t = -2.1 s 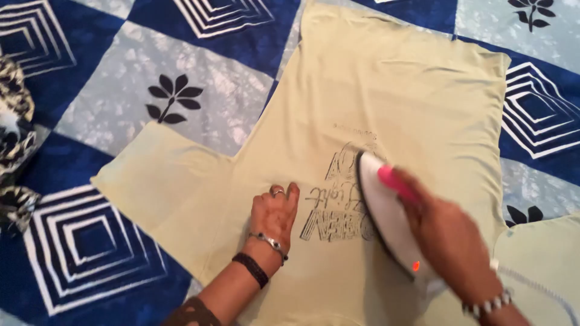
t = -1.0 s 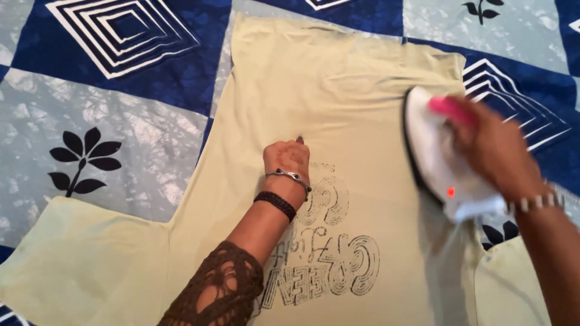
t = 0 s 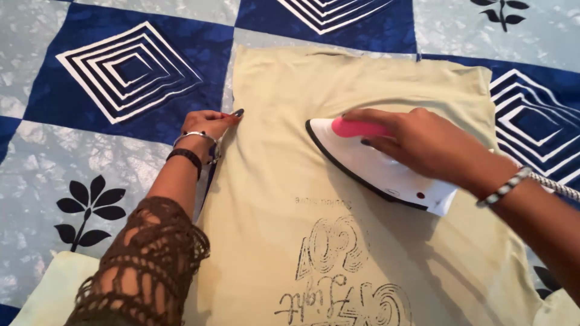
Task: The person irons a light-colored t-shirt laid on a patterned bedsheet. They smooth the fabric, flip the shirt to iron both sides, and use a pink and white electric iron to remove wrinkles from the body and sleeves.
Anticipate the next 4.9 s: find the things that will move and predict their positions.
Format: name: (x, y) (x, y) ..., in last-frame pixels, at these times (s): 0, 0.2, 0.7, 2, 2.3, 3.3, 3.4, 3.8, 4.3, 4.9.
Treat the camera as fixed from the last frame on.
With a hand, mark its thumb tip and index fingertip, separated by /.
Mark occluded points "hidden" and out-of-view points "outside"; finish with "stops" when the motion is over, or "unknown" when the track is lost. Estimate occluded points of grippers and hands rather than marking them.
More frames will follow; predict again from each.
pink and white electric iron: (381, 165) (377, 123) (383, 148) (334, 201) (319, 169) (399, 178) (438, 181) (483, 282) outside outside
pale yellow-green printed t-shirt: (344, 217) (343, 217) (354, 207) (358, 216) (352, 209) (342, 205) (339, 206) (345, 222) stops
left hand: (240, 119)/(227, 122) (237, 129)/(228, 130) (234, 130)/(231, 131) (237, 131)/(233, 132) (237, 126)/(233, 128) (244, 137)/(229, 134) (245, 142)/(227, 142) (240, 162)/(213, 153) (247, 299)/(254, 272) outside
right hand: (372, 143)/(354, 115) (371, 89)/(369, 68) (386, 129)/(369, 104) (344, 194)/(319, 174) (335, 144)/(325, 116) (408, 147)/(411, 117) (442, 145)/(449, 117) (479, 247)/(486, 213) outside/(397, 309) outside

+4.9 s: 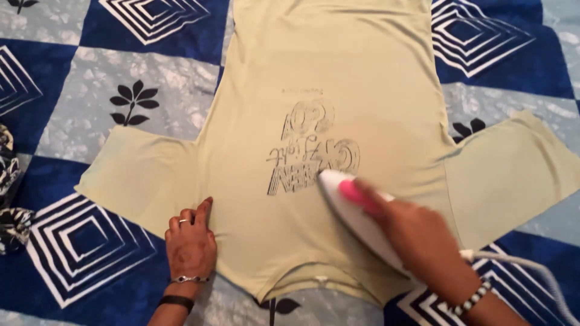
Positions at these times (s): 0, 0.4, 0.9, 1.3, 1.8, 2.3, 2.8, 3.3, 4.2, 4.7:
pink and white electric iron: (379, 225) (467, 268) outside outside outside outside stops
pale yellow-green printed t-shirt: (324, 127) (324, 127) (324, 127) (324, 127) (324, 127) (324, 127) (320, 150) (319, 137) (307, 125) (311, 87)
left hand: (208, 234)/(207, 198) (278, 246)/(274, 208) (301, 278)/(316, 243) (303, 309)/(320, 266) outside/(278, 319) outside outside/(214, 312) (205, 317)/(207, 287) (202, 294)/(202, 257) unknown
right hand: (379, 213)/(359, 179) (457, 235)/(464, 202) (472, 298)/(473, 255) outside outside outside/(458, 311) outside/(395, 316) (377, 282)/(370, 278) (424, 197)/(427, 168) unknown

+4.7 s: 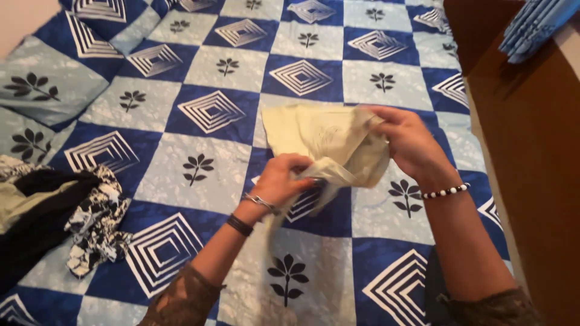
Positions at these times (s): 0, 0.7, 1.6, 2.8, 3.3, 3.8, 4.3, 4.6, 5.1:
pale yellow-green printed t-shirt: (328, 149) (351, 150) (341, 65) (337, 74) (334, 70) (328, 61) (326, 50) (327, 53) (335, 53)
left hand: (316, 182)/(315, 167) (374, 84)/(372, 68) outside (261, 24)/(261, 8) outside outside outside outside outside
right hand: (369, 127)/(357, 114) (378, 106)/(401, 72) outside outside outside outside outside outside outside

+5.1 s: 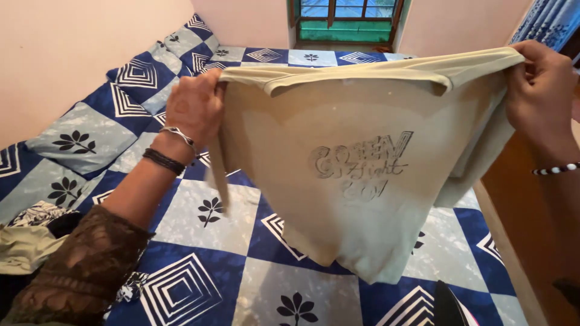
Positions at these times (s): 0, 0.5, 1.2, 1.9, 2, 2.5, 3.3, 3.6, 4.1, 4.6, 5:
pale yellow-green printed t-shirt: (353, 163) (340, 204) (344, 135) (322, 261) (327, 273) (332, 286) (329, 280) (329, 272) (334, 270) (336, 267) (336, 261)
left hand: (225, 78)/(221, 84) (245, 110)/(242, 114) (227, 77)/(227, 66) outside/(240, 312) outside outside (213, 258)/(206, 262) (201, 255)/(195, 253) (180, 268)/(175, 264) (242, 312)/(244, 292) outside
right hand: (511, 51)/(499, 60) (462, 116)/(456, 117) (476, 79)/(471, 83) outside outside outside (428, 286)/(445, 285) (435, 279)/(441, 280) (527, 314)/(531, 312) outside/(447, 313) outside

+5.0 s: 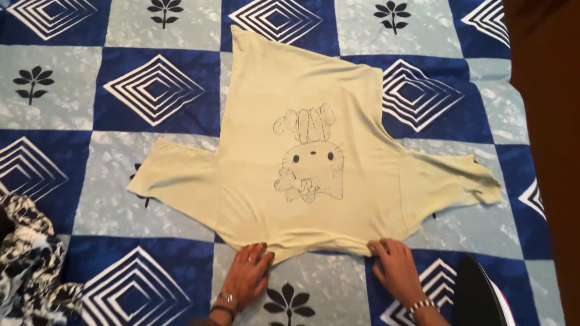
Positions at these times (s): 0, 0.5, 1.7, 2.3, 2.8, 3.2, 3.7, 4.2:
pale yellow-green printed t-shirt: (306, 154) (310, 163) (292, 156) (302, 156) (292, 155) (301, 151) (298, 160) (298, 160)
left hand: (267, 279)/(272, 255) (276, 283)/(274, 276) (430, 161)/(421, 152) (428, 145)/(429, 143) (424, 147)/(431, 138) (425, 173)/(440, 148) (396, 195)/(398, 166) (291, 165)/(272, 139)
right hand: (377, 267)/(370, 247) (382, 276)/(373, 266) (473, 189)/(481, 188) (483, 193)/(490, 191) (485, 194)/(489, 191) (454, 181)/(453, 162) (447, 174)/(476, 155) (363, 147)/(376, 124)

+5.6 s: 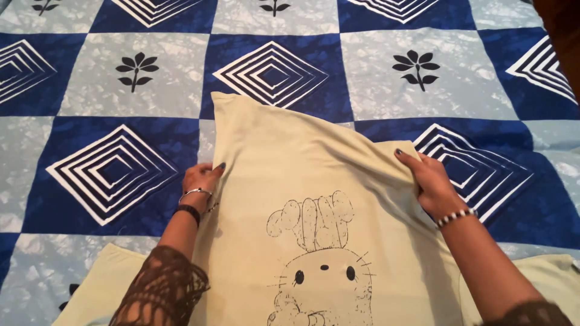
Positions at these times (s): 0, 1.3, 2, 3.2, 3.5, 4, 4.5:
pale yellow-green printed t-shirt: (322, 240) (319, 233) (320, 208) (317, 187) (317, 186) (323, 191) (323, 191)
left hand: (223, 167)/(212, 169) (207, 134)/(198, 131) (277, 160)/(259, 129) (224, 76)/(217, 59) (247, 78)/(210, 51) (244, 147)/(220, 120) (295, 249)/(270, 212)
right hand: (398, 157)/(394, 158) (425, 112)/(421, 120) (338, 153)/(342, 123) (389, 61)/(400, 48) (374, 72)/(381, 49) (371, 149)/(386, 120) (360, 247)/(371, 211)

